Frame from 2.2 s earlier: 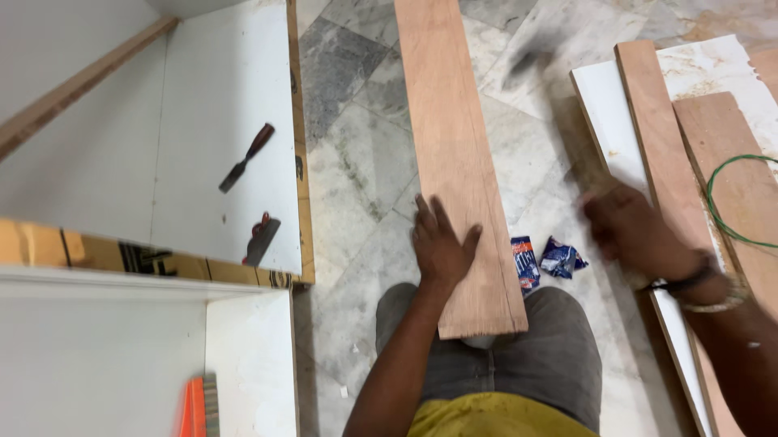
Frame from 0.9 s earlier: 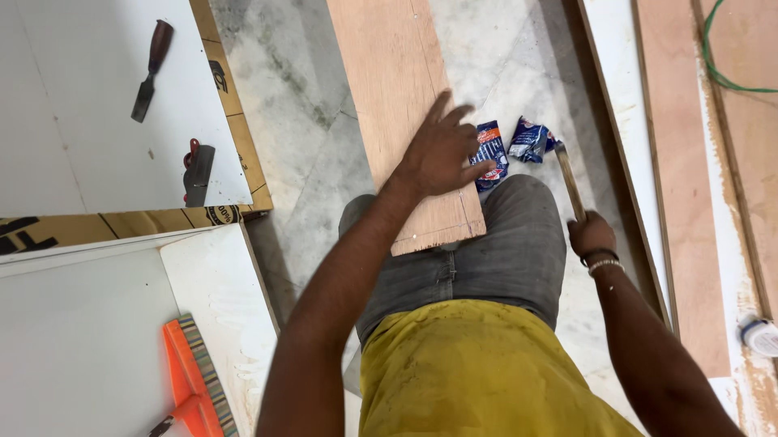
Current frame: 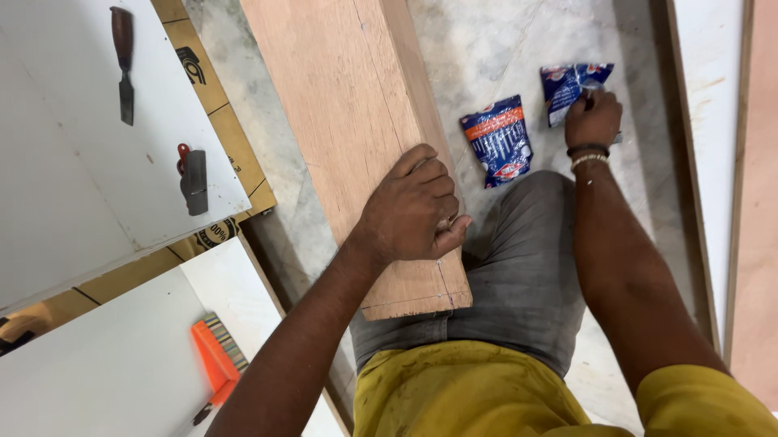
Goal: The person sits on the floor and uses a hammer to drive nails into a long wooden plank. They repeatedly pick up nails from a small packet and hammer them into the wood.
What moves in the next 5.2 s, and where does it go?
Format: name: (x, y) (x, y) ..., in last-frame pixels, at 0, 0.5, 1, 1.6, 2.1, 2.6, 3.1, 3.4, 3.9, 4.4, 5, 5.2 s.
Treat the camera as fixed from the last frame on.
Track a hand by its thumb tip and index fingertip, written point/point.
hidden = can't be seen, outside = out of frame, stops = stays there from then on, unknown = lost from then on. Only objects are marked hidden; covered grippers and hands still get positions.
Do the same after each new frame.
wooden-handled hammer: hidden hidden hidden (592, 191) (620, 201) (712, 192) (556, 182) (487, 198) (538, 167) (505, 192) (555, 219) (495, 222)
long wooden plank: (353, 103) (348, 86) (355, 104) (340, 107) stops
small metal nail: hidden (587, 109) (546, 163) (401, 127) (405, 125) (412, 119) (417, 124) (416, 127) (421, 126) (421, 129) (428, 132) (430, 135)
left hand: (465, 221)/(437, 224) (460, 218)/(435, 223) (496, 221)/(492, 177) (400, 127)/(396, 121) (408, 128)/(405, 121) (414, 127)/(414, 116) (415, 130)/(416, 119) (413, 132)/(414, 120) (418, 128)/(419, 118) (421, 130)/(421, 121) (430, 136)/(421, 134) (433, 134)/(425, 131)
right hand: (581, 102)/(584, 101) (577, 115)/(589, 112) (563, 167)/(573, 157) (579, 224)/(615, 241) (612, 229)/(606, 234) (635, 287)/(636, 239) (531, 295)/(554, 231) (487, 294)/(512, 232) (511, 273)/(538, 229) (520, 269)/(538, 251) (495, 312)/(510, 276) (493, 280)/(510, 265)

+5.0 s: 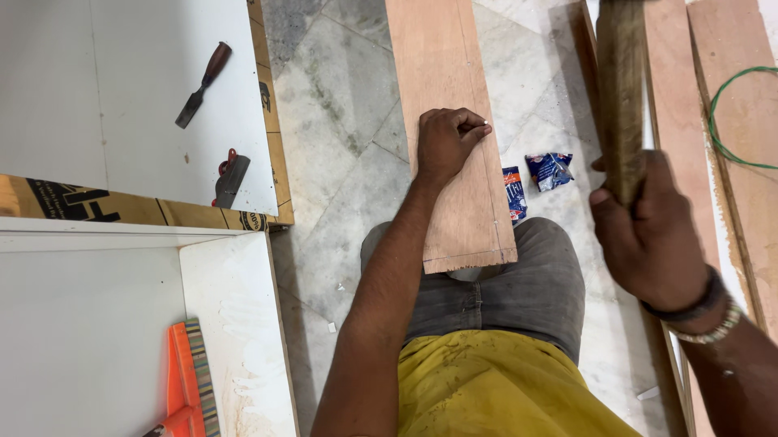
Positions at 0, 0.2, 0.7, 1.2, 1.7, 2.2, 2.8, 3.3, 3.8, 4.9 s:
wooden-handled hammer: (622, 121) (552, 174) (594, 127) (571, 142) (534, 177) (563, 152) (763, 177) (696, 156) (638, 162) (582, 129)
long wooden plank: (442, 91) (442, 91) (442, 91) (442, 91) (441, 86) (446, 85) (452, 85) (457, 85) (450, 103) (450, 87)
left hand: (488, 129)/(480, 130) (489, 129)/(482, 128) (485, 130)/(477, 131) (486, 131)/(480, 122) (448, 143)/(436, 113) (452, 146)/(441, 116) (453, 146)/(439, 111) (415, 151)/(426, 137) (478, 156)/(501, 147) (473, 150)/(496, 141)
right hand: (591, 191)/(595, 168) (560, 211)/(569, 203) (577, 198)/(583, 188) (574, 209)/(565, 202) (550, 205)/(545, 198) (576, 204)/(581, 191) (615, 190)/(607, 183) (588, 201)/(581, 199) (618, 222)/(621, 223) (579, 188)/(574, 173)

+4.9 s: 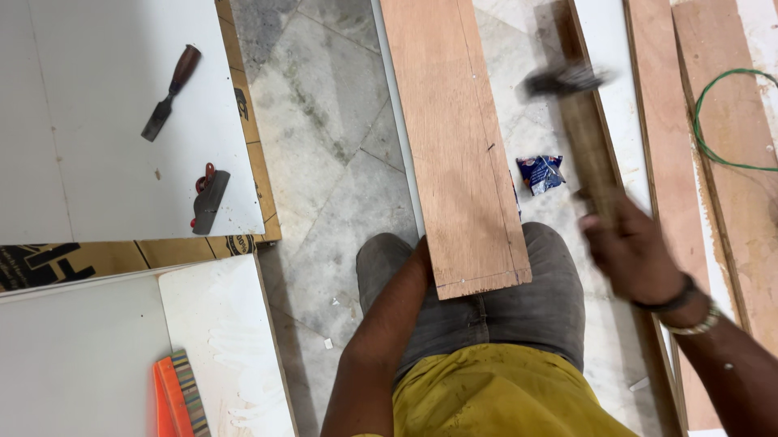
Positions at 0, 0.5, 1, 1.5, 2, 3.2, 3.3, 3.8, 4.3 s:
wooden-handled hammer: (592, 164) (729, 168) (736, 208) (583, 200) (560, 203) (602, 194) (623, 193) (556, 191) (575, 184)
long wooden plank: (447, 109) (448, 112) (452, 108) (451, 109) (452, 92) (459, 75) (462, 83) outside (463, 3)
left hand: (469, 173)/(490, 162) (465, 171)/(487, 159) (466, 170)/(489, 157) (467, 167)/(490, 154) (466, 163)/(490, 150) (469, 165)/(494, 153) (465, 165)/(489, 153) (472, 139)/(495, 130) (447, 150)/(454, 145)
right hand: (591, 227)/(583, 209) (646, 204)/(637, 197) (648, 214)/(634, 194) (581, 216)/(577, 206) (572, 227)/(572, 226) (616, 207)/(604, 205) (620, 208)/(612, 197) (547, 228)/(540, 222) (545, 198)/(550, 183)

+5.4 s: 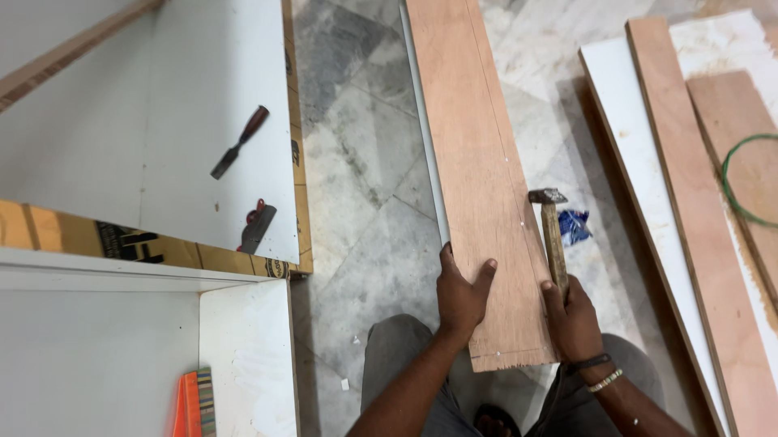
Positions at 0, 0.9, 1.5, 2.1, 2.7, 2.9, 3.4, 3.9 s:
wooden-handled hammer: (554, 252) (615, 319) (586, 304) (581, 290) (581, 290) (581, 290) (580, 301) (579, 311)
long wooden plank: (474, 152) (498, 211) (490, 181) (486, 161) (479, 162) (479, 171) stops
small metal nail: hidden hidden hidden hidden (589, 228) (591, 220) (549, 224) (518, 161)
left hand: (492, 259)/(454, 240) (530, 318)/(488, 271) (572, 293)/(547, 268) (566, 276)/(548, 257) (561, 290)/(544, 270) (564, 293)/(546, 272) (552, 227)/(549, 221) (512, 161)/(511, 156)
right hand: (545, 277)/(548, 285) (589, 337)/(579, 329) (583, 330)/(582, 328) (564, 212)/(564, 213) (593, 233)/(596, 233) (586, 229)/(580, 233) (552, 241)/(552, 227) (589, 344)/(604, 333)

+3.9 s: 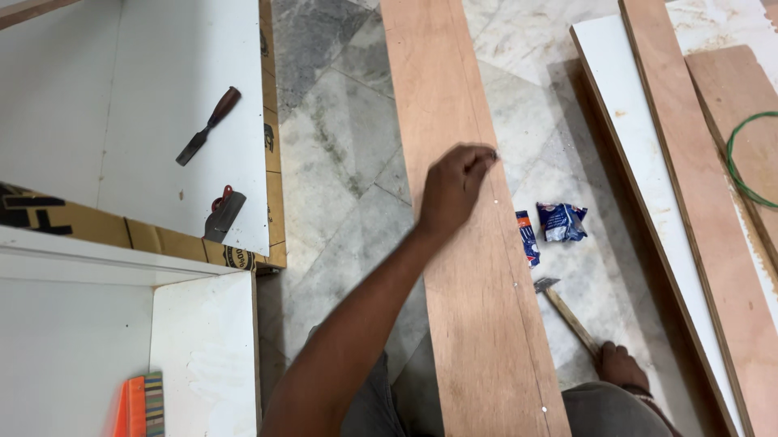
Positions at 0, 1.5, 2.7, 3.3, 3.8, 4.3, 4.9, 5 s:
wooden-handled hammer: (574, 323) (546, 276) (533, 136) (516, 148) (542, 116) (570, 133) (541, 211) (540, 220)
long wooden plank: (452, 170) (452, 170) (452, 170) (452, 170) (452, 170) (452, 170) (435, 161) (436, 173)
small metal nail: (496, 158) (470, 84) (474, 98) (469, 101) (472, 111) (465, 109) (450, 148) (450, 148)
left hand: (489, 159)/(489, 153) (469, 84)/(473, 82) (474, 102)/(474, 99) (470, 107)/(472, 106) (475, 114)/(475, 113) (470, 115)/(466, 105) (415, 188)/(387, 199) (415, 192)/(391, 204)
right hand: (583, 359)/(600, 348) (523, 307)/(518, 296) (537, 174)/(551, 152) (517, 156)/(528, 153) (534, 155)/(545, 166) (558, 175)/(547, 169) (540, 242)/(537, 250) (534, 248)/(532, 257)

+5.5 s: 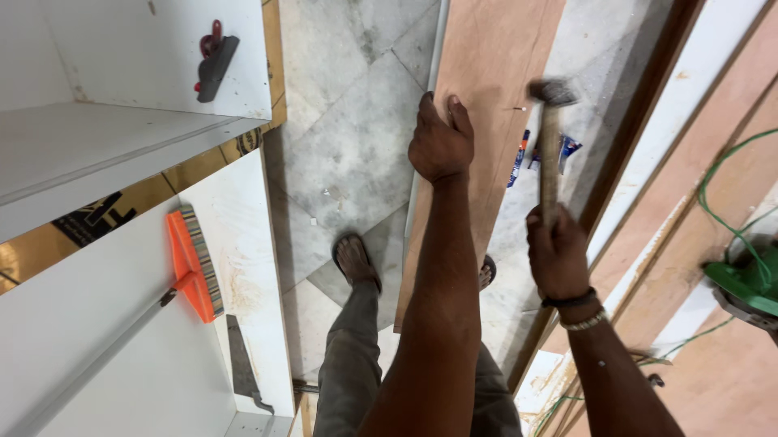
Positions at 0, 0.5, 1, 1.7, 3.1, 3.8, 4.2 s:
wooden-handled hammer: (550, 170) (609, 162) (694, 236) (592, 178) (565, 232) (602, 185) (597, 212)
long wooden plank: (484, 97) (478, 96) (479, 101) (481, 111) (494, 124) (488, 182) (494, 160)
left hand: (454, 99)/(428, 96) (453, 105)/(426, 107) (452, 112)/(425, 114) (453, 122)/(428, 123) (455, 142)/(429, 137) (433, 185)/(436, 182) (431, 117)/(471, 122)
right hand: (538, 221)/(536, 230) (563, 219)/(559, 220) (594, 242)/(585, 241) (548, 233)/(538, 239) (537, 261)/(526, 264) (578, 209)/(570, 216) (567, 243)/(559, 252)

